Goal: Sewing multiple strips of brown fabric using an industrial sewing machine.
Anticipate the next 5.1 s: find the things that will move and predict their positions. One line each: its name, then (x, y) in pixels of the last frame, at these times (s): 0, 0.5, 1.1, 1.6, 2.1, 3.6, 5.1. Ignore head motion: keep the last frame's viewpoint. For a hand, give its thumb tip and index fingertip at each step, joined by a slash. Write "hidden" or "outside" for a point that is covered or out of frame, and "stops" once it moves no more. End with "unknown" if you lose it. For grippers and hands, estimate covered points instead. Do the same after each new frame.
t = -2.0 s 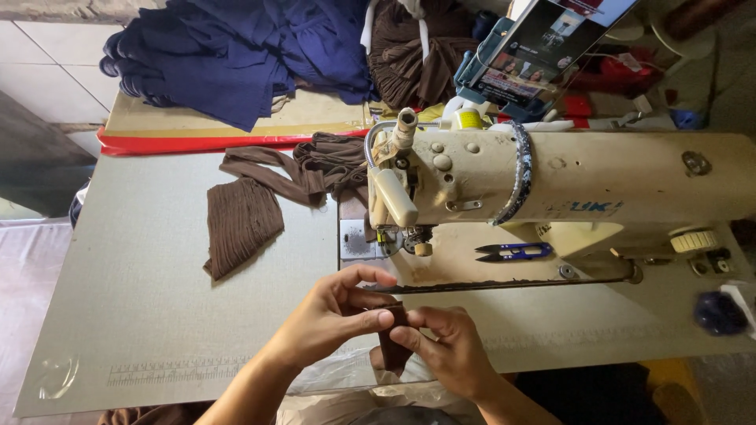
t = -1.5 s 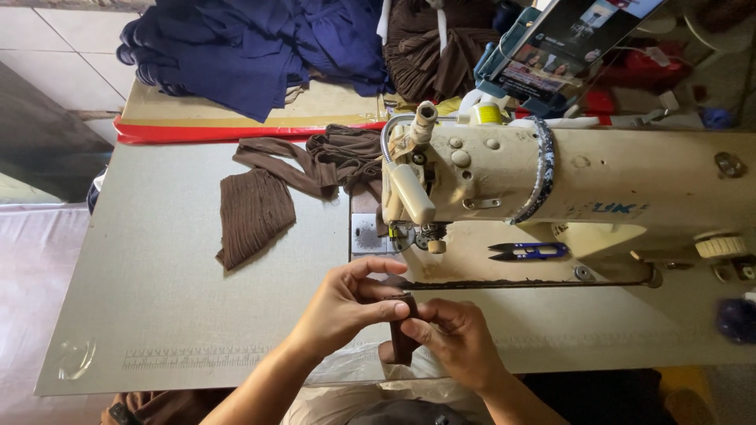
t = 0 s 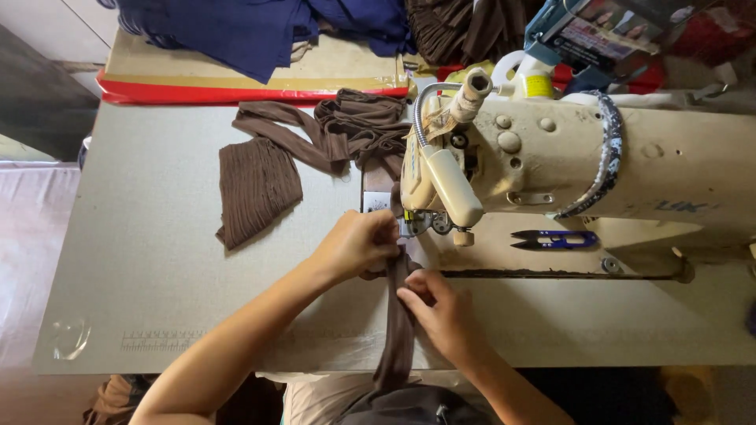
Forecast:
brown ribbed fabric strip: (399, 316) (398, 295) (396, 273) stops
cream-tipped sewing machine reverse lever: (678, 253) (678, 253) (678, 253) (678, 253) (678, 253) (648, 252) (677, 247)
left hand: (393, 255)/(391, 245) (398, 229)/(398, 184) (400, 208)/(395, 172) (393, 222)/(399, 212) (399, 233)/(405, 217) (403, 238)/(409, 212) (394, 244)/(398, 226)
right hand: (402, 301)/(407, 279) (400, 271)/(401, 248) (397, 260)/(403, 236) (393, 259)/(401, 234) (397, 255)/(403, 233) (673, 277)/(670, 249) (392, 311)/(404, 261)

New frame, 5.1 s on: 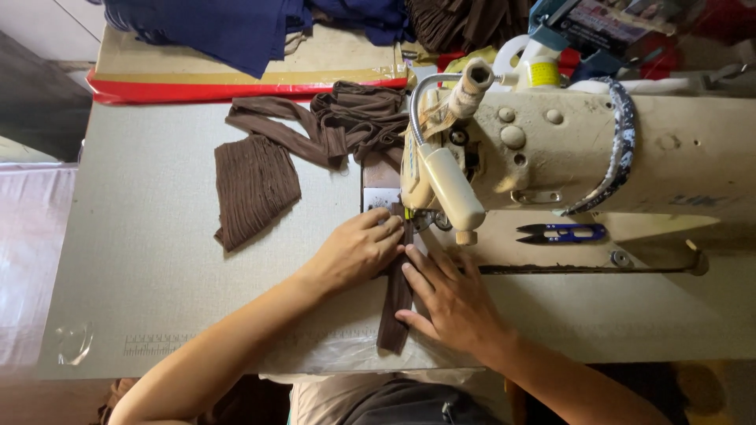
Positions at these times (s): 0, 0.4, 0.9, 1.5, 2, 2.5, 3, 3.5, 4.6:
brown ribbed fabric strip: (399, 281) (401, 250) (407, 238) (405, 236) (410, 244) (412, 250) (409, 246) (409, 246) (402, 244)
left hand: (396, 245)/(400, 227) (394, 212)/(396, 195) (383, 175)/(389, 165) (399, 292)/(398, 298) (398, 291)/(406, 285) (408, 299)/(404, 287) (416, 296)/(416, 292) (411, 299)/(409, 291) (405, 252)/(387, 238)
right hand: (395, 314)/(406, 263) (405, 277)/(408, 235) (433, 305)/(432, 289) (437, 311)/(431, 288) (408, 277)/(402, 284) (421, 280)/(412, 282) (418, 295)/(416, 295) (424, 299)/(418, 294) (409, 304)/(403, 297)

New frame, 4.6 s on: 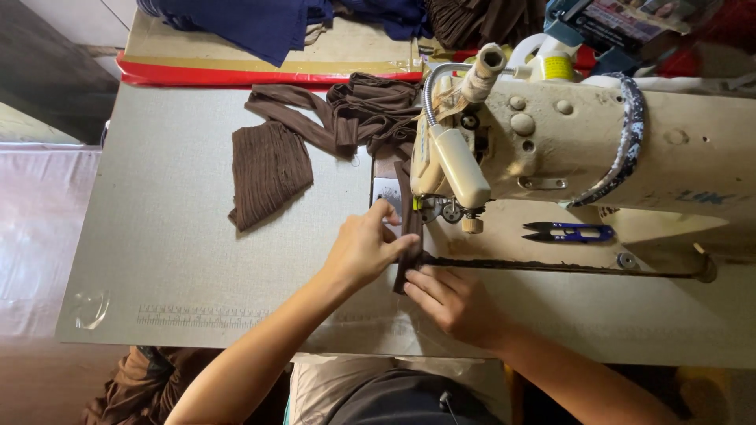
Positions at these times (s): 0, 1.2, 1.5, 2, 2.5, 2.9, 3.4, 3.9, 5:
brown ribbed fabric strip: (409, 234) (409, 211) (402, 177) (405, 171) (395, 164) (401, 159) (398, 164) (395, 166) (391, 154)
cream-tipped sewing machine reverse lever: (698, 248) (698, 248) (698, 248) (698, 248) (698, 248) (662, 262) (661, 262) (665, 262) (703, 247)
left hand: (411, 242)/(394, 228) (410, 235)/(409, 203) (408, 203)/(407, 166) (400, 228)/(409, 228) (394, 217)/(412, 199) (396, 217)/(411, 203) (393, 219)/(410, 206) (395, 220)/(409, 209) (280, 123)/(275, 127)
right hand: (413, 291)/(407, 285) (416, 269)/(414, 262) (418, 230)/(416, 225) (433, 255)/(418, 235) (596, 250)/(596, 228) (683, 277)/(669, 260) (683, 274)/(670, 261) (679, 287)/(679, 259) (671, 281)/(709, 265)

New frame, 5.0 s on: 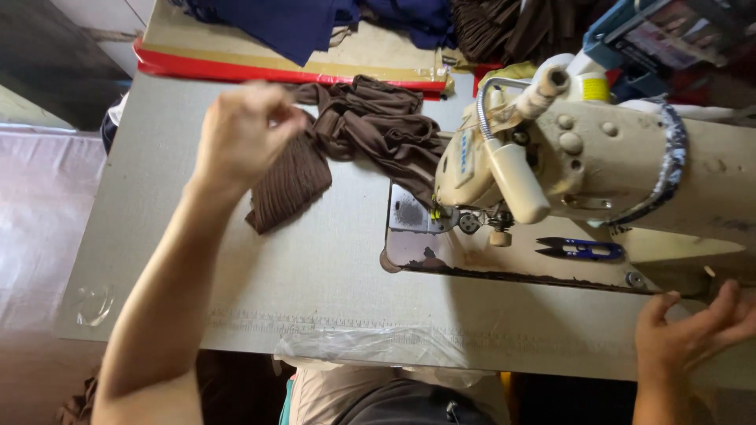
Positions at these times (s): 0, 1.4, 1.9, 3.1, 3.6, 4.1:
brown ribbed fabric strip: hidden (281, 170) (450, 314) (440, 265) (436, 266) (425, 302)
left hand: (300, 115)/(294, 119) (300, 217)/(314, 203) (426, 314)/(448, 288) (383, 259)/(378, 259) (382, 251)/(376, 246) (401, 247)/(403, 239)
right hand: (685, 294)/(729, 281) outside (479, 318)/(477, 320) (489, 286)/(490, 272) (486, 282)/(490, 264) (428, 356)/(435, 342)

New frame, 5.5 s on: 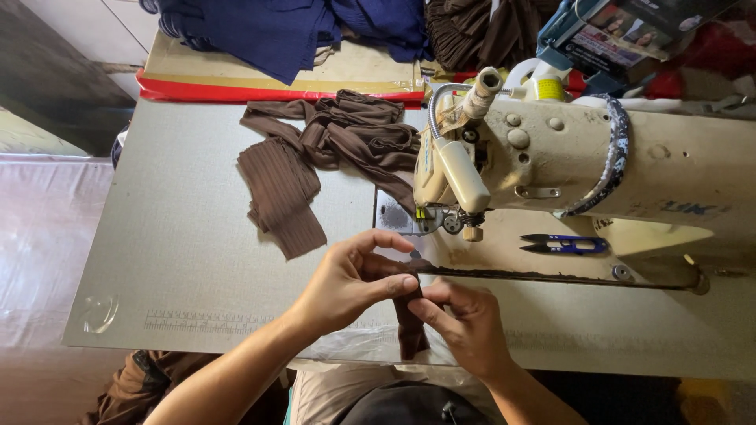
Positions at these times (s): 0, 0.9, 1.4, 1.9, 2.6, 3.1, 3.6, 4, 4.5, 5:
brown ribbed fabric strip: (409, 309) (405, 293) (409, 279) (403, 282) (409, 279) (416, 278) (416, 278) (417, 273) (428, 285) (426, 283)
left hand: (407, 285)/(411, 250) (409, 242)/(400, 234) (411, 223)/(407, 217) (414, 235)/(415, 227) (418, 246)/(424, 221) (394, 350)/(384, 330) unknown
right hand: (414, 310)/(414, 310) (400, 286)/(406, 256) (404, 270)/(414, 240) (406, 268)/(418, 243) (678, 284)/(712, 264) (642, 293)/(666, 274) (505, 305)/(512, 286) (467, 337)/(452, 304) (425, 335)/(415, 328) (426, 349)/(423, 344)

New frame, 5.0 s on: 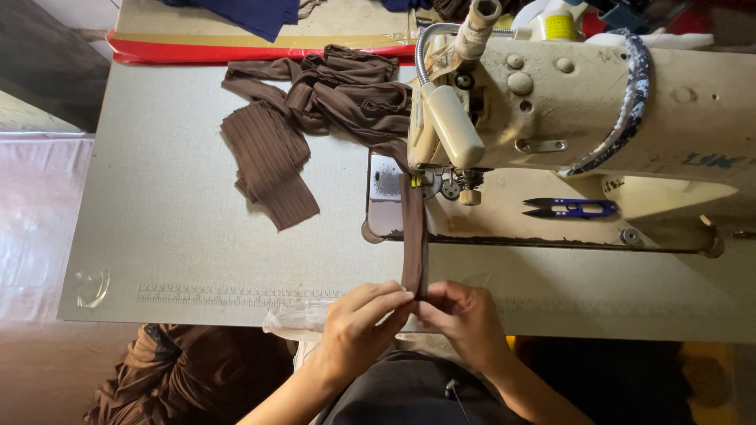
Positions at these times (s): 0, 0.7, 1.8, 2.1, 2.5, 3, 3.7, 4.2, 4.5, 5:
brown ribbed fabric strip: (415, 242) (415, 239) (408, 244) (406, 244) (406, 246) (406, 196) (411, 198) (411, 191) (404, 158) (404, 145)
left hand: (409, 306)/(408, 296) (414, 310)/(413, 297) (402, 216)/(401, 192) (403, 210)/(399, 209) (410, 229)/(412, 202) (407, 165)/(411, 137) (405, 253)/(412, 245) (408, 222)/(408, 191) (408, 191)/(412, 179) (400, 193)/(405, 184)
right hand: (417, 312)/(414, 306) (422, 318)/(423, 317) (403, 285)/(410, 247) (401, 287)/(413, 240) (401, 284)/(414, 239) (412, 224)/(416, 189) (432, 275)/(416, 246) (430, 248)/(414, 228) (446, 200)/(417, 187) (693, 254)/(715, 241)

